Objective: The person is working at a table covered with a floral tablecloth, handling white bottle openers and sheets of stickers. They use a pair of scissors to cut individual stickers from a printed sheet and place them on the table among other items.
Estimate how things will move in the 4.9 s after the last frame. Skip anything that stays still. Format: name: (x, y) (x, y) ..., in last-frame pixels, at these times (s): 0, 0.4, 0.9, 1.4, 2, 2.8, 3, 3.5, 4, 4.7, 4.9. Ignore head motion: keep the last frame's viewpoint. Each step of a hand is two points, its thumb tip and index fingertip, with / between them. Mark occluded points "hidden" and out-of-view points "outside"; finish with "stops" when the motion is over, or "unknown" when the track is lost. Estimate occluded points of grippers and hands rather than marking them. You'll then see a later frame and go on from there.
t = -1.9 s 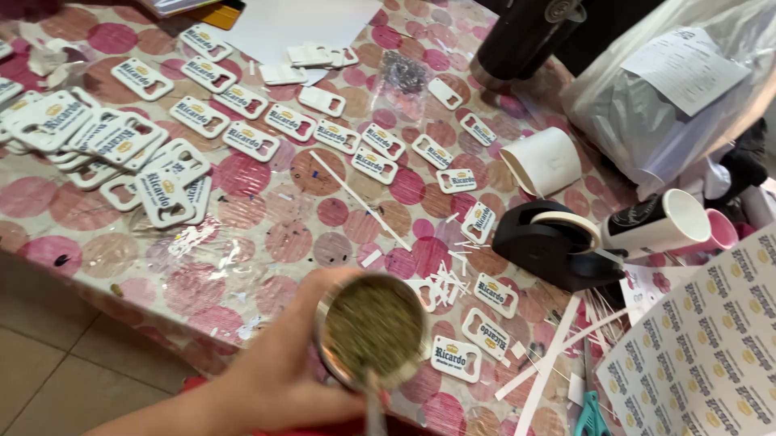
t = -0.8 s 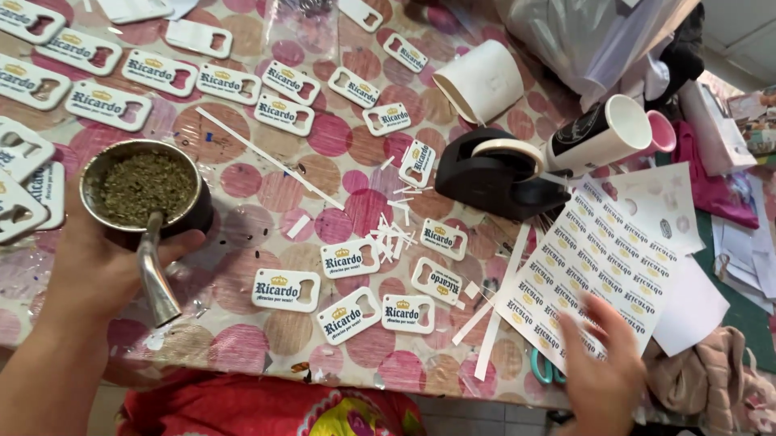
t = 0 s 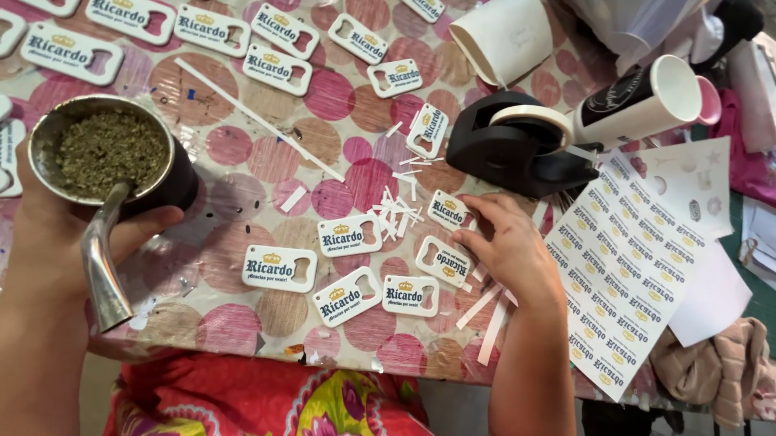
white Ricardo bottle opener: (444, 262) (444, 262) (444, 262) (434, 256) (438, 259) (436, 259) (474, 217) (474, 209) (421, 272) hidden hidden
white Ricardo bottle opener: (410, 294) (410, 294) (410, 294) (411, 298) (404, 324) stops
white Ricardo bottle opener: (347, 297) (347, 297) (347, 297) (347, 297) (347, 297) (347, 297) (347, 297) (347, 297) (347, 297) (345, 305) (353, 264)
left hand: (174, 223)/(74, 131) (175, 224)/(78, 129) (181, 228)/(87, 131) (180, 231)/(99, 129) (182, 233)/(97, 129) (172, 224)/(88, 135) (172, 222)/(83, 129) (177, 233)/(75, 130) (177, 232)/(85, 136) (177, 234)/(92, 130) (175, 230)/(90, 123)
right hand: (453, 233)/(461, 197) (455, 235)/(469, 202) (457, 240)/(471, 206) (421, 323)/(419, 282) (410, 355)/(414, 306) (445, 267)/(440, 260) (482, 234)/(509, 193) (477, 218)/(488, 191) (421, 272)/(432, 260) (342, 325)/(337, 285) (344, 290)/(346, 245)

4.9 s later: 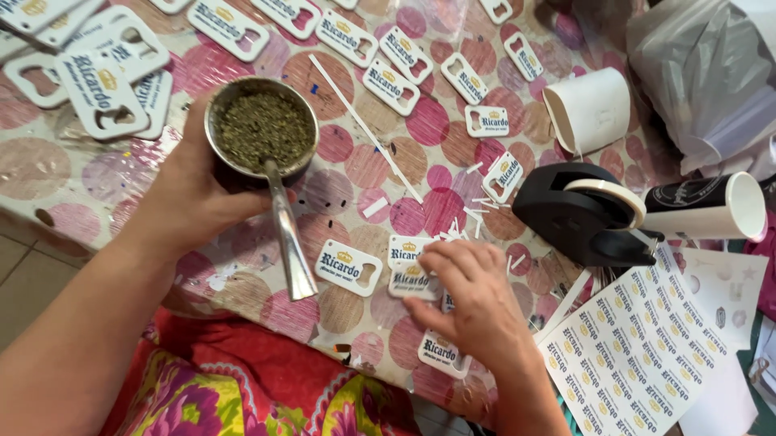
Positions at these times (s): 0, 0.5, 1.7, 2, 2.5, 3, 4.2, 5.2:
mate cup with metal straw: (261, 131) (283, 137) (282, 136) (310, 175) (317, 194) (321, 193) (375, 320) (357, 245)
white Ricardo bottle opener: (418, 281) (418, 252) (470, 304) (488, 237) (309, 80) (301, 81) stops
left hand: (281, 208)/(250, 97) (291, 203)/(248, 91) (291, 203)/(248, 94) (295, 246)/(293, 138) (293, 265)/(303, 151) (295, 260)/(302, 143) (352, 421)/(361, 274) (349, 314)/(340, 202)
right hand: (404, 303)/(415, 262) (407, 274)/(416, 250) (468, 331)/(474, 285) (480, 267)/(497, 230) (295, 112)/(298, 58) (386, 198)/(392, 170) (509, 260)/(514, 253) (511, 257)/(514, 248)

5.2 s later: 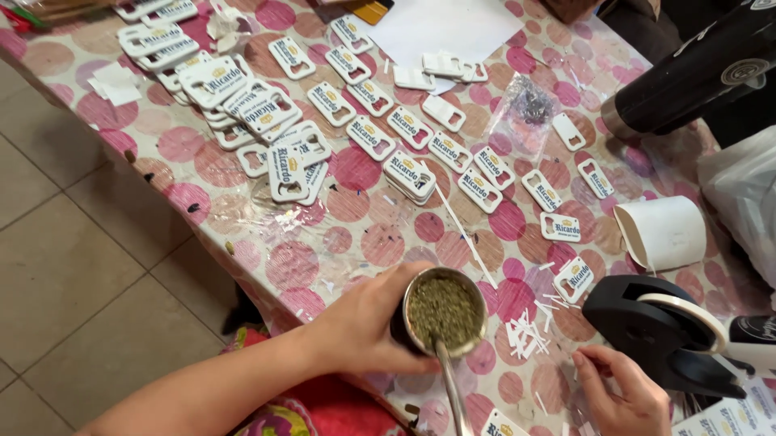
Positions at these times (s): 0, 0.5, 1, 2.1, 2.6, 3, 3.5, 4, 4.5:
mate cup with metal straw: (441, 312) (430, 298) stops
white Ricardo bottle opener: (287, 173) (281, 164) (274, 153) (381, 232) (385, 224) stops
white bottle opener with blank side: hidden hidden hidden hidden (338, 178) (354, 177) (351, 167) (343, 305) (339, 324)
left hand: (434, 369)/(441, 272) (318, 217)/(321, 155) (268, 150)/(283, 146) (383, 245)/(379, 195) (312, 174)/(310, 164) (362, 200)/(363, 169) (330, 151)/(342, 163) (335, 300)/(346, 282) (302, 176)/(293, 137)

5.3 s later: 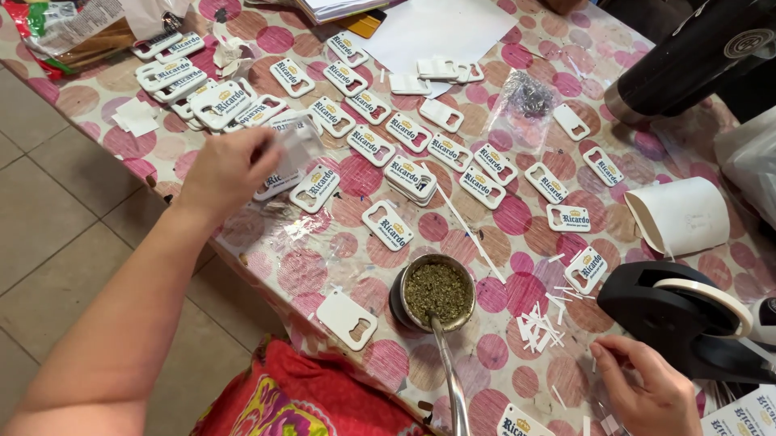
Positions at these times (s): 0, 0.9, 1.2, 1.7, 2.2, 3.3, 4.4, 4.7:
white Ricardo bottle opener: (291, 136) (354, 277) stops
white Ricardo bottle opener: (314, 188) (314, 188) (314, 188) (315, 178) (315, 228) stops
left hand: (280, 150)/(279, 158) (286, 209)/(285, 176) (259, 165)/(264, 154) (306, 188)/(299, 191) (297, 219)/(307, 201) (278, 140)/(275, 119) (256, 105)/(250, 105) (293, 141)/(277, 130)

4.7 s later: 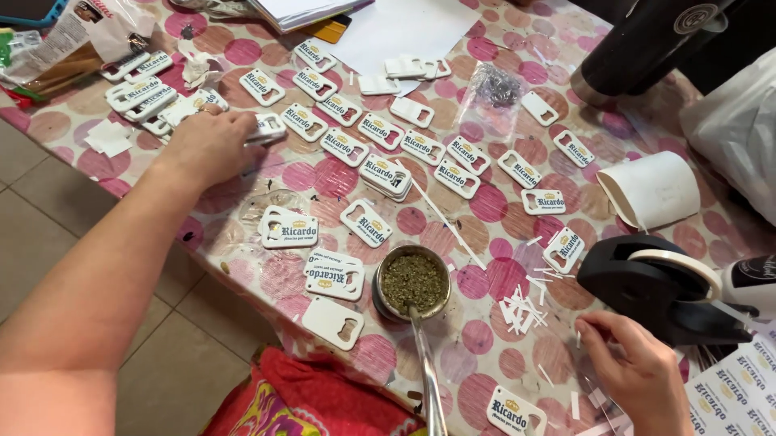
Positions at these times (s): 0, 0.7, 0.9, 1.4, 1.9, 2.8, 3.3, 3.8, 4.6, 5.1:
white Ricardo bottle opener: (261, 126) (281, 218) (273, 220) stops
pile of white Ricardo bottle openers: (194, 111) (194, 111) (194, 111) (194, 127) (205, 127) (221, 152) stops
white Ricardo bottle opener: (262, 87) (262, 87) (262, 87) (262, 87) (262, 87) (262, 87) (240, 53) (252, 53) (248, 51) (258, 50)
left hand: (264, 149)/(247, 139) (235, 224)/(279, 205) (239, 214)/(260, 184) (237, 174)/(227, 108) (187, 111)/(198, 90) (236, 101)/(249, 85) (228, 54)/(225, 56) (241, 46)/(241, 70) (228, 41)/(238, 56) (317, 145)/(308, 116)

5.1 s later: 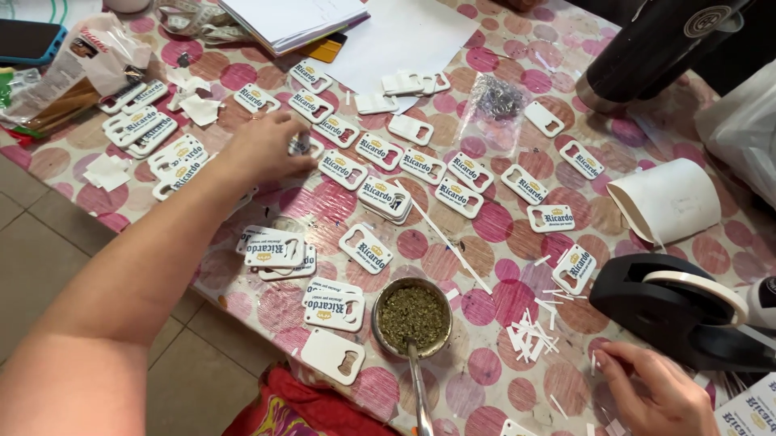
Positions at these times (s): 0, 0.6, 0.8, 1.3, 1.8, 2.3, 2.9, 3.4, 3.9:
white Ricardo bottle opener: (384, 199) (384, 199) (384, 199) (384, 199) (384, 199) (384, 199) (385, 201) (348, 157) (336, 184)
white Ricardo bottle opener: (303, 145) (272, 112) stops
white Ricardo bottle opener: (342, 170) (338, 156) (324, 142) stops
left hand: (318, 166)/(309, 138) (339, 166)/(343, 146) (315, 153)/(330, 128) (386, 199)/(406, 170) (381, 200)/(399, 167) (380, 198)/(396, 164) (383, 219)/(407, 185) (341, 176)/(358, 142) (330, 200)/(358, 168)

